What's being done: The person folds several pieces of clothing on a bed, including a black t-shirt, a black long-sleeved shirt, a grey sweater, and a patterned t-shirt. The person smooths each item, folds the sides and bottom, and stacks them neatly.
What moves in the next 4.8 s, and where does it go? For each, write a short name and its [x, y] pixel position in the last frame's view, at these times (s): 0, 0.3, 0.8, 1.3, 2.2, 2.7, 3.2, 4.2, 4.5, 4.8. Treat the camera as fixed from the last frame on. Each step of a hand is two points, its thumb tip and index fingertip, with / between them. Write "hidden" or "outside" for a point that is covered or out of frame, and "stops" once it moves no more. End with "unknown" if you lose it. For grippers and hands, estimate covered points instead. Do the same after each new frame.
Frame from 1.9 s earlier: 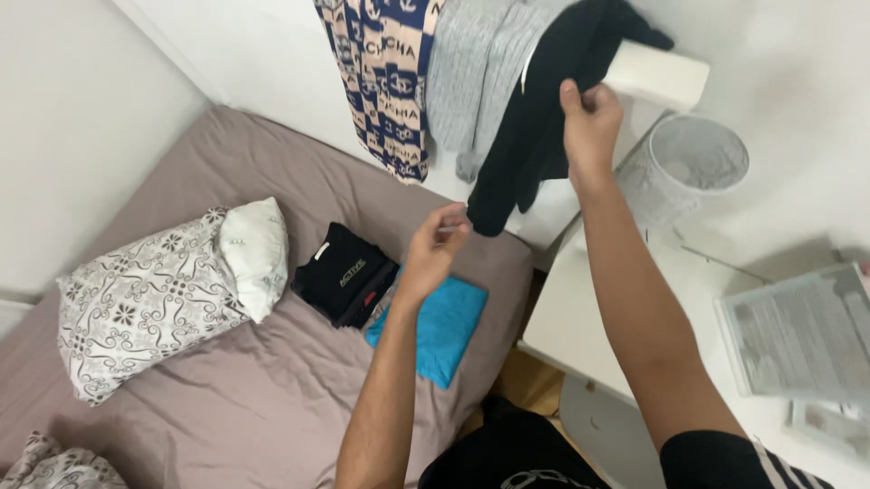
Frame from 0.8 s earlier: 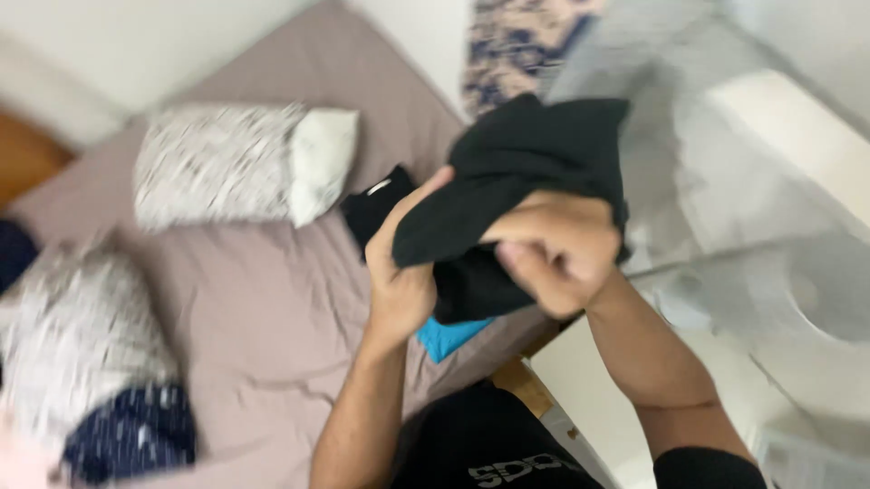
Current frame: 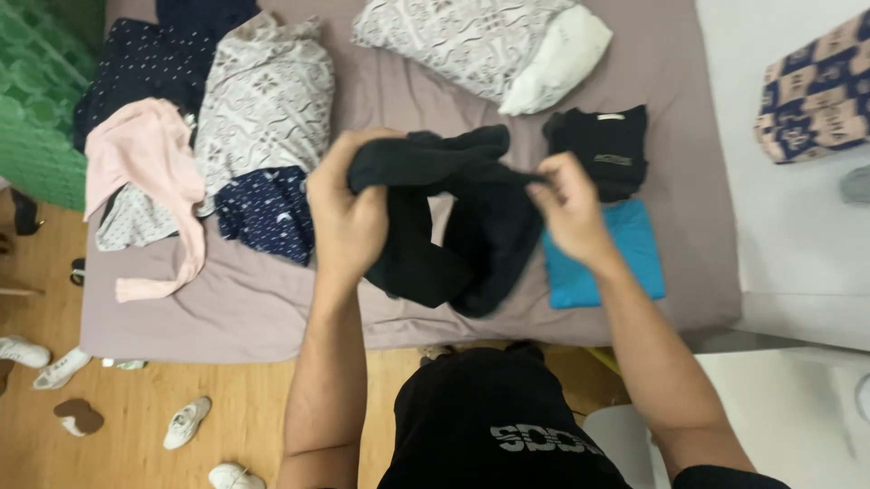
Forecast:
black short-sleeved hooded shirt: [455, 204] [403, 182] [423, 236] [412, 214] [425, 244] [490, 202] [547, 222] [507, 229] [452, 216] [434, 264]
left hand: [380, 172]/[401, 140] [312, 181]/[316, 163] [289, 168]/[290, 147] [422, 170]/[434, 151] [369, 226]/[372, 224] [448, 254]/[444, 226] [450, 310]/[457, 275] [361, 262]/[365, 258] [295, 259]/[284, 249] [224, 325]/[225, 312]
right hand: [529, 190]/[536, 177] [503, 141]/[509, 138] [483, 192]/[482, 183] [449, 229]/[405, 253] [475, 175]/[472, 163] [501, 144]/[545, 175] [657, 72]/[608, 85] [631, 127]/[622, 102] [611, 131]/[609, 112] [628, 195]/[613, 190]

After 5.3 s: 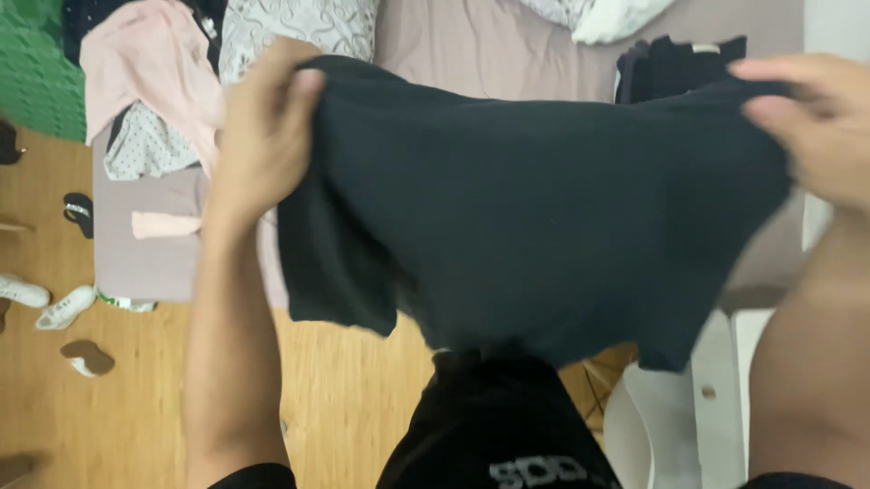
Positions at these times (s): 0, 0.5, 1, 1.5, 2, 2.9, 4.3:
black short-sleeved hooded shirt: [523, 217] [484, 156] [483, 151] [472, 156] [476, 147] [472, 150] [510, 165]
left hand: [310, 70]/[318, 63] [409, 67]/[408, 65] [423, 112]/[397, 89] [387, 158]/[380, 152] [397, 176]/[378, 173] [414, 216]/[395, 209] [473, 266]/[471, 247]
right hand: [762, 109]/[739, 95] [559, 71]/[546, 61] [517, 107]/[512, 89] [505, 125]/[501, 100] [424, 135]/[427, 119] [392, 109]/[385, 112] [543, 160]/[529, 151]

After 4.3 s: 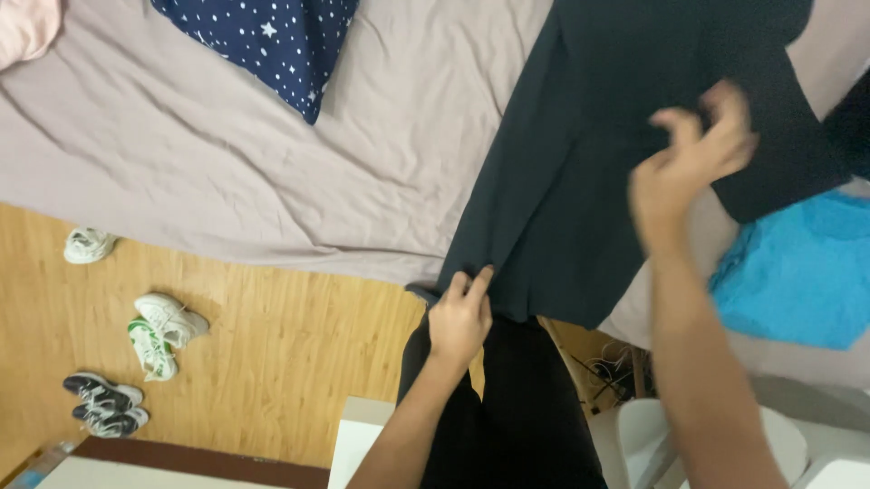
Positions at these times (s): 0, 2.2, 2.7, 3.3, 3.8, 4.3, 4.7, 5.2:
black short-sleeved hooded shirt: [612, 143] [673, 106] [689, 104] [690, 106] [657, 119] [676, 115] [641, 117] [662, 118]
right hand: [677, 153]/[659, 128] [718, 87]/[731, 99] [754, 111]/[773, 94] [674, 46]/outside [597, 119]/[639, 27] [625, 103]/[643, 59] [575, 65]/[582, 20] [645, 59]/[649, 28]

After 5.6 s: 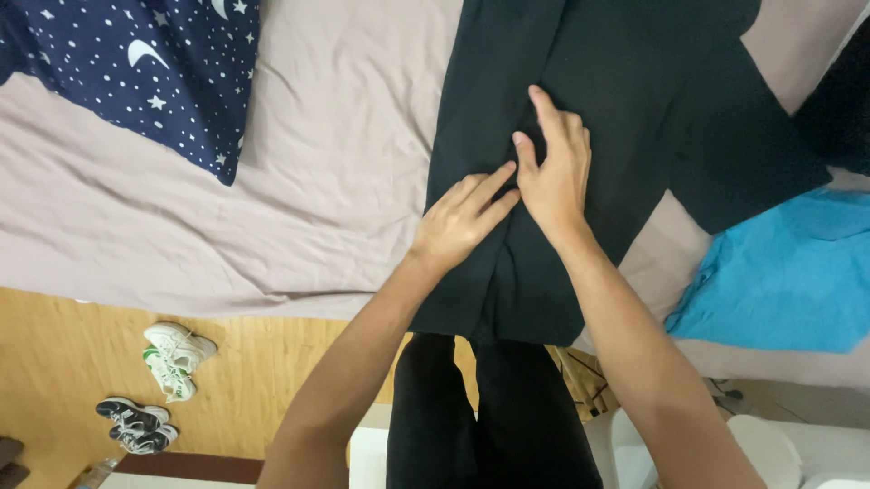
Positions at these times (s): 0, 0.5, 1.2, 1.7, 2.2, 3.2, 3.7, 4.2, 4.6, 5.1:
black short-sleeved hooded shirt: [578, 143] [568, 153] [560, 150] [570, 155] [579, 164] [535, 139] [552, 155] [528, 153] [550, 153] [554, 154]
left hand: [492, 210]/[514, 191] [476, 194]/[496, 168] [664, 219]/[704, 157] [750, 159]/[794, 113] [793, 157]/[802, 131] [476, 60]/[482, 50] [507, 133]/[504, 97] [430, 143]/[419, 128] [493, 165]/[491, 126] [500, 204]/[531, 191]
right hand: [519, 139]/[529, 92] [530, 163]/[545, 136] [581, 286]/[584, 294] [580, 314]/[596, 308] [567, 357]/[588, 333] [475, 337]/[490, 281] [709, 38]/[693, 56] unknown

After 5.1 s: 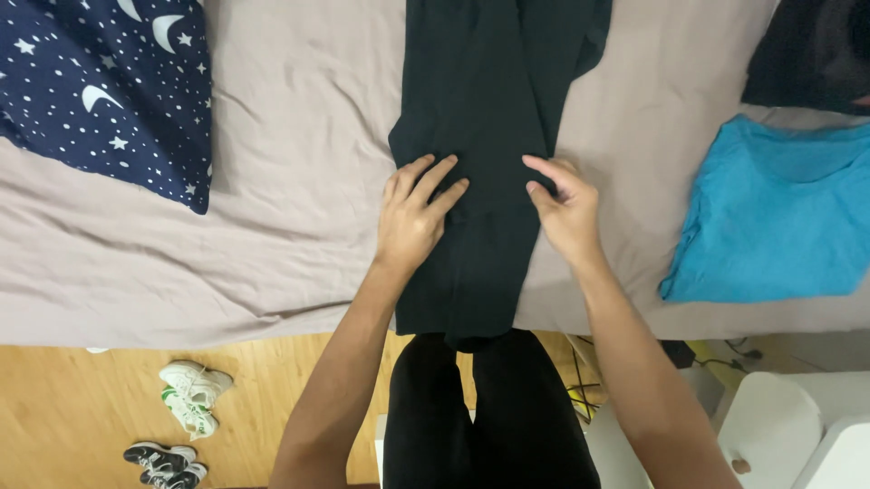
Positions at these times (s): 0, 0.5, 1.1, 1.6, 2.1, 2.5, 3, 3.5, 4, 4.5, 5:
black short-sleeved hooded shirt: [483, 143] [485, 153] [475, 162] [457, 176] [456, 179] [454, 184] [452, 191] [454, 170] [449, 139] [457, 76] [462, 52]
left hand: [439, 201]/[466, 183] [433, 197]/[443, 170] [417, 258]/[387, 235] [392, 320]/[389, 314] [397, 329]/[392, 320] [396, 324]/[387, 318] [366, 288]/[381, 292] [390, 212]/[382, 182] [392, 254]/[413, 213] [377, 73]/[379, 62] unknown
right hand: [531, 185]/[528, 156] [513, 213]/[514, 187] [510, 281]/[526, 260] [494, 329]/[492, 324] [477, 344]/[488, 334] [473, 325]/[482, 312] [509, 288]/[506, 277] [498, 232]/[506, 199] [480, 257]/[461, 223] [553, 93]/[544, 56] unknown

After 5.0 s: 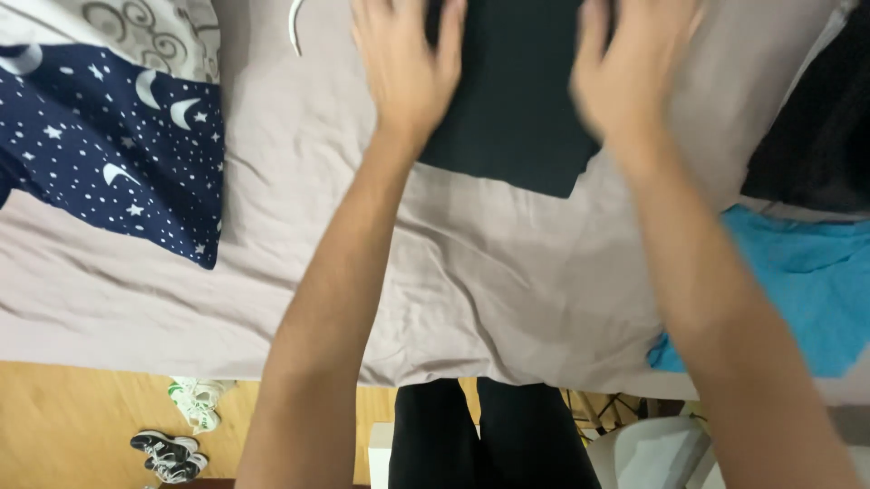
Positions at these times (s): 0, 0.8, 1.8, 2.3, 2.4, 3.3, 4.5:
black short-sleeved hooded shirt: [521, 85] [529, 47] outside outside outside outside outside

